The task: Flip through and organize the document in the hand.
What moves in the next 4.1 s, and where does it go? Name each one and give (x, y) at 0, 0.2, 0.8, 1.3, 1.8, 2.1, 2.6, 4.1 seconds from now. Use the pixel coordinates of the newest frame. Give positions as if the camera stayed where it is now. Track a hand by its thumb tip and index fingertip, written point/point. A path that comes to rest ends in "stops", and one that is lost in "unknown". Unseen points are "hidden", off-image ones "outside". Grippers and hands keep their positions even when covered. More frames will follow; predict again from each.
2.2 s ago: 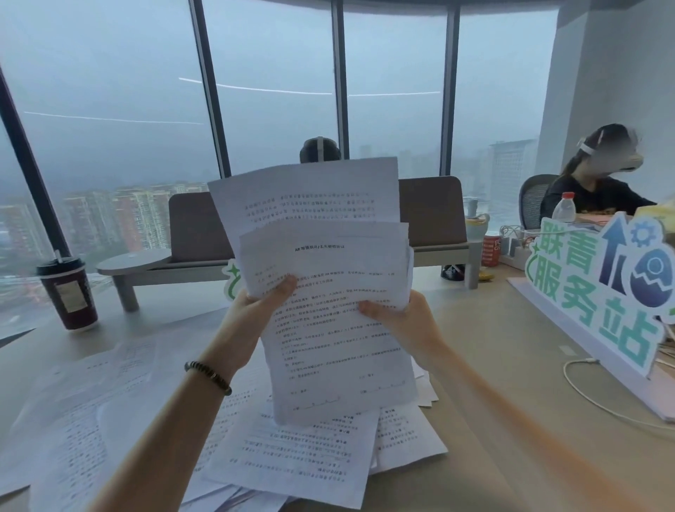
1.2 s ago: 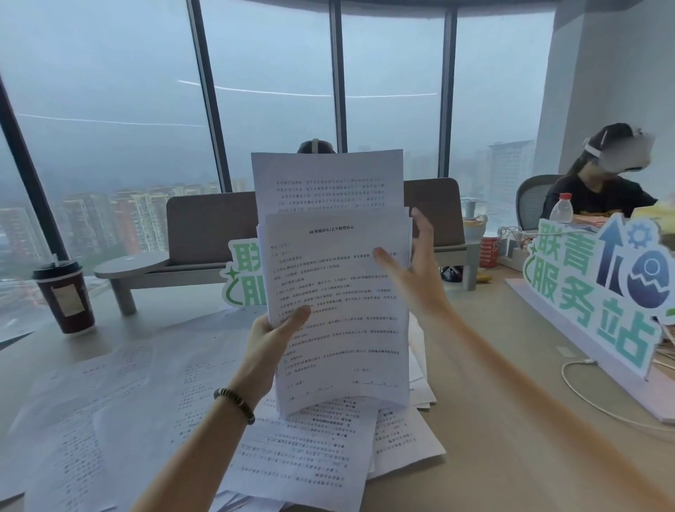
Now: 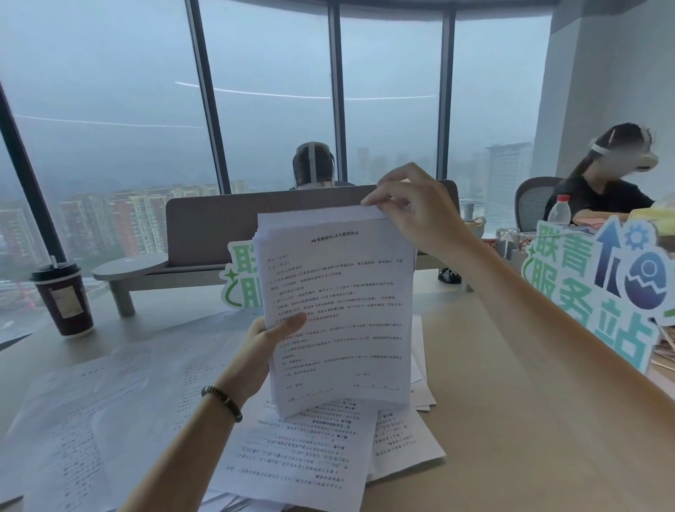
stack of printed documents: (339, 309) (337, 315) (338, 313) (335, 312) (314, 386) (318, 382) (334, 381) (330, 402)
sparsely printed form sheets: hidden hidden hidden hidden (386, 345) (386, 345) (395, 345) (349, 322)
left hand: (307, 320)/(314, 310) (311, 319)/(316, 309) (308, 313)/(315, 307) (310, 311)/(308, 325) (281, 365)/(283, 380) (285, 363)/(288, 377) (301, 361)/(304, 375) (285, 337)/(298, 346)
right hand: (379, 201)/(363, 202) (382, 216)/(357, 221) (364, 303)/(361, 297) (364, 320)/(363, 317) (392, 350)/(411, 349) (397, 353)/(413, 338) (394, 357)/(405, 348) (389, 307)/(399, 295)

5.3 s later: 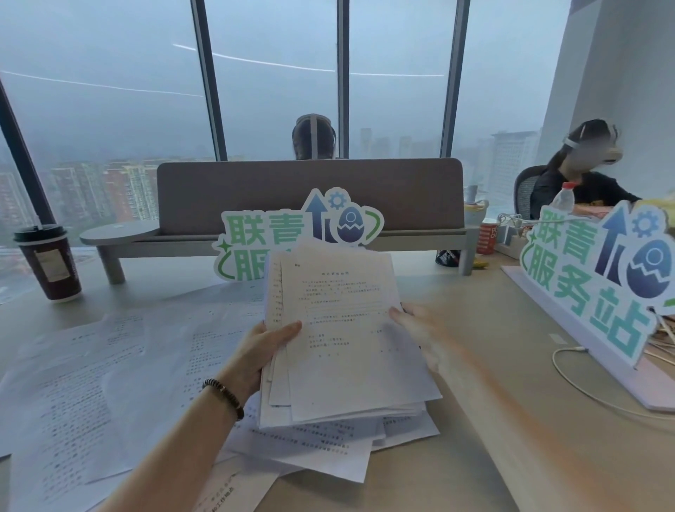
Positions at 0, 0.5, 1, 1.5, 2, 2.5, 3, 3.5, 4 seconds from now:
stack of printed documents: (337, 346) (335, 279) (332, 291) (333, 292) (334, 295) (326, 292) (292, 358) (293, 355) (287, 360)
sparsely printed form sheets: (350, 329) (339, 276) hidden hidden hidden hidden hidden hidden hidden
densely printed sheets: (319, 443) (319, 443) (319, 443) (319, 443) (319, 443) (319, 443) (319, 443) (327, 432) (354, 389)
left hand: (300, 325)/(303, 320) (296, 286)/(301, 279) (297, 296)/(303, 291) (296, 300)/(307, 291) (300, 299)/(308, 289) (290, 286)/(297, 289) (261, 338)/(264, 352) (263, 338)/(265, 347) (255, 344)/(254, 353)
right hand: (387, 315)/(378, 314) (390, 273)/(397, 242) (381, 266)/(418, 229) (372, 208)/(367, 187) (365, 285)/(369, 268) (366, 286)/(369, 275) (371, 340)/(380, 328) (366, 353)/(372, 350) (375, 335)/(380, 339)

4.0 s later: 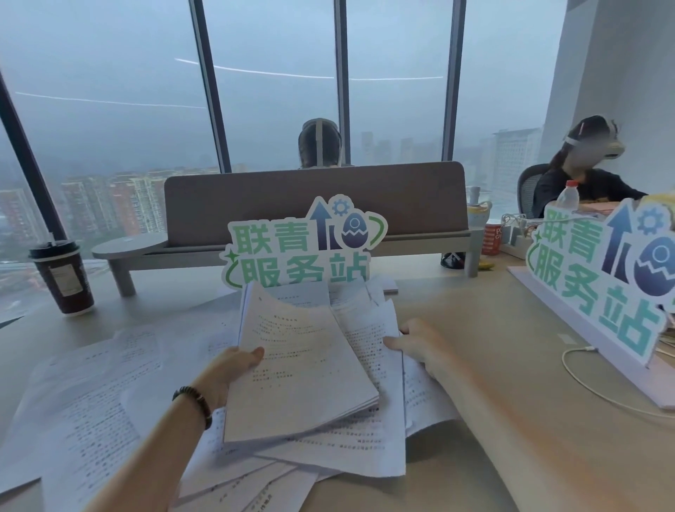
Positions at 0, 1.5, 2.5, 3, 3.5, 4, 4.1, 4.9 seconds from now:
stack of printed documents: (296, 367) (302, 360) (351, 351) (352, 348) (343, 282) (340, 297) stops
densely printed sheets: (364, 396) (346, 337) (377, 344) (370, 343) (365, 278) hidden hidden hidden
left hand: (265, 352)/(264, 361) (282, 303)/(296, 315) (318, 333)/(324, 335) (322, 338)/(322, 332) (307, 294)/(312, 289) (311, 317)/(318, 309) (314, 314)/(317, 308) (320, 315)/(321, 304)
right hand: (382, 340)/(388, 344) (396, 313)/(397, 306) (403, 317)/(396, 329) (395, 318)/(391, 317) (393, 273)/(402, 253) (381, 295)/(391, 272) (382, 278)/(398, 245) (381, 223)/(387, 174)

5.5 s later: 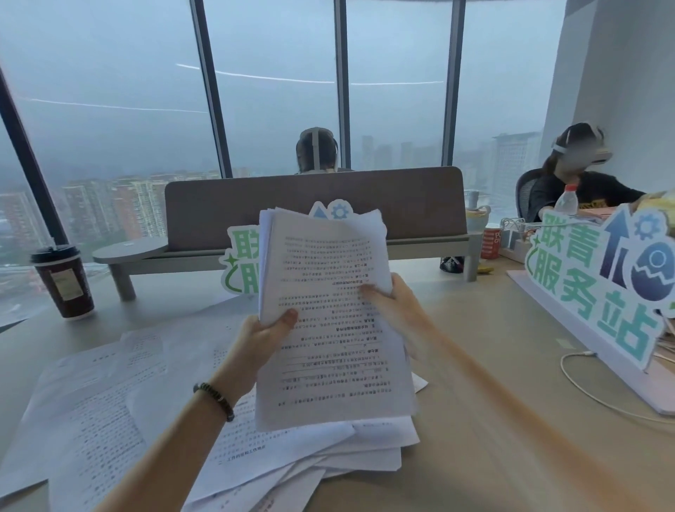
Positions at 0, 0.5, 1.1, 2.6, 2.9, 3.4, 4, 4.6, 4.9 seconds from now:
stack of printed documents: (330, 317) (307, 370) (318, 366) (327, 366) (326, 366) (320, 379) (317, 362) (342, 344) (335, 289)
printed sheets with bold headings: (269, 443) (377, 373) (399, 356) (414, 333) (403, 307) (352, 274) (369, 345) (340, 351) (328, 288)
left hand: (295, 311)/(302, 315) (278, 357)/(278, 369) (291, 351)/(294, 361) (301, 350)/(303, 357) (301, 351)/(301, 360) (294, 343)/(298, 351) (298, 326)/(304, 333) (302, 332)/(309, 329) (291, 283)/(300, 281)
right hand: (358, 285)/(364, 284) (372, 350)/(380, 339) (407, 345)/(413, 341) (409, 306)/(413, 313) (404, 273)/(407, 274) (397, 223)/(395, 220) (407, 326)/(402, 314) (377, 316)/(375, 303) (382, 264)/(377, 252)

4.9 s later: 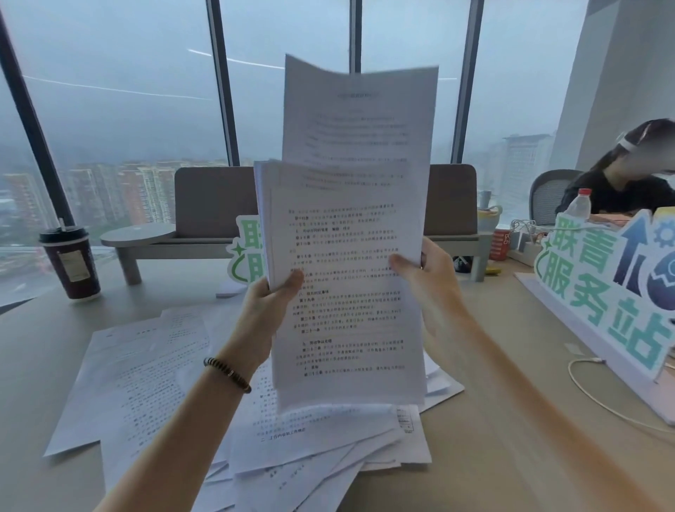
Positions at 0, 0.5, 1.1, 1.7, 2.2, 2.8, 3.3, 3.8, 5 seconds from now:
stack of printed documents: (345, 283) (345, 293) (348, 295) (344, 294) (346, 296) (345, 296) (343, 297) (341, 298) (346, 274)
left hand: (301, 274)/(310, 273) (309, 295)/(318, 292) (309, 297)/(318, 295) (314, 299)/(313, 292) (310, 305)/(317, 300) (309, 306)/(316, 300) (309, 306)/(317, 299) (310, 308)/(318, 301) (312, 291)/(313, 289)
right hand: (394, 259)/(390, 247) (390, 260)/(408, 229) (391, 132)/(453, 31) (341, 141)/(328, 95) (373, 128)/(337, 96) (369, 139)/(328, 123) (312, 180)/(300, 170) (300, 211)/(297, 187) (391, 261)/(395, 253)

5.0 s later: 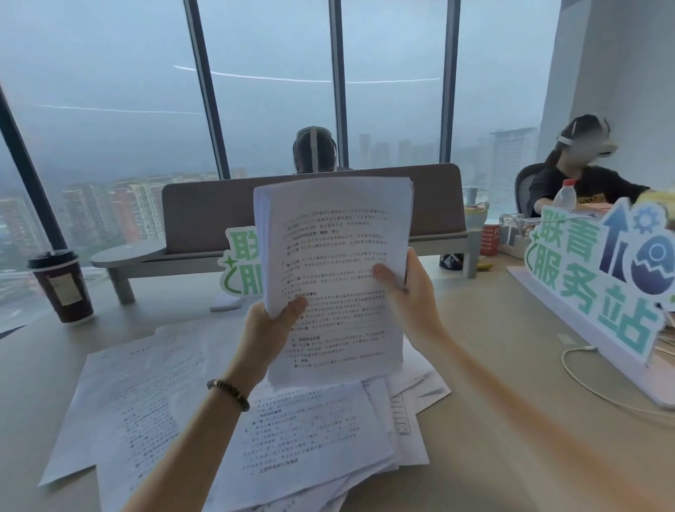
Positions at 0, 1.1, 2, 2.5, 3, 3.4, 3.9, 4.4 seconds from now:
stack of printed documents: (334, 281) (311, 361) (327, 358) (324, 350) (334, 335) (342, 329) (335, 281) (333, 296)
white form sheets: hidden (383, 335) (410, 320) (376, 246) (351, 322) (350, 321) (340, 278) hidden
left hand: (302, 299)/(303, 297) (281, 357)/(283, 367) (299, 352)/(301, 362) (292, 344)/(297, 351) (299, 329)/(302, 331) (301, 327)/(305, 327) (290, 303)/(297, 305) (302, 311)/(305, 310)
right hand: (378, 264)/(381, 257) (391, 353)/(405, 345) (410, 276)/(411, 289) (392, 192)/(385, 207) (398, 324)/(392, 325) (386, 320)/(384, 317) (383, 293)/(387, 282) (368, 278)/(384, 250)

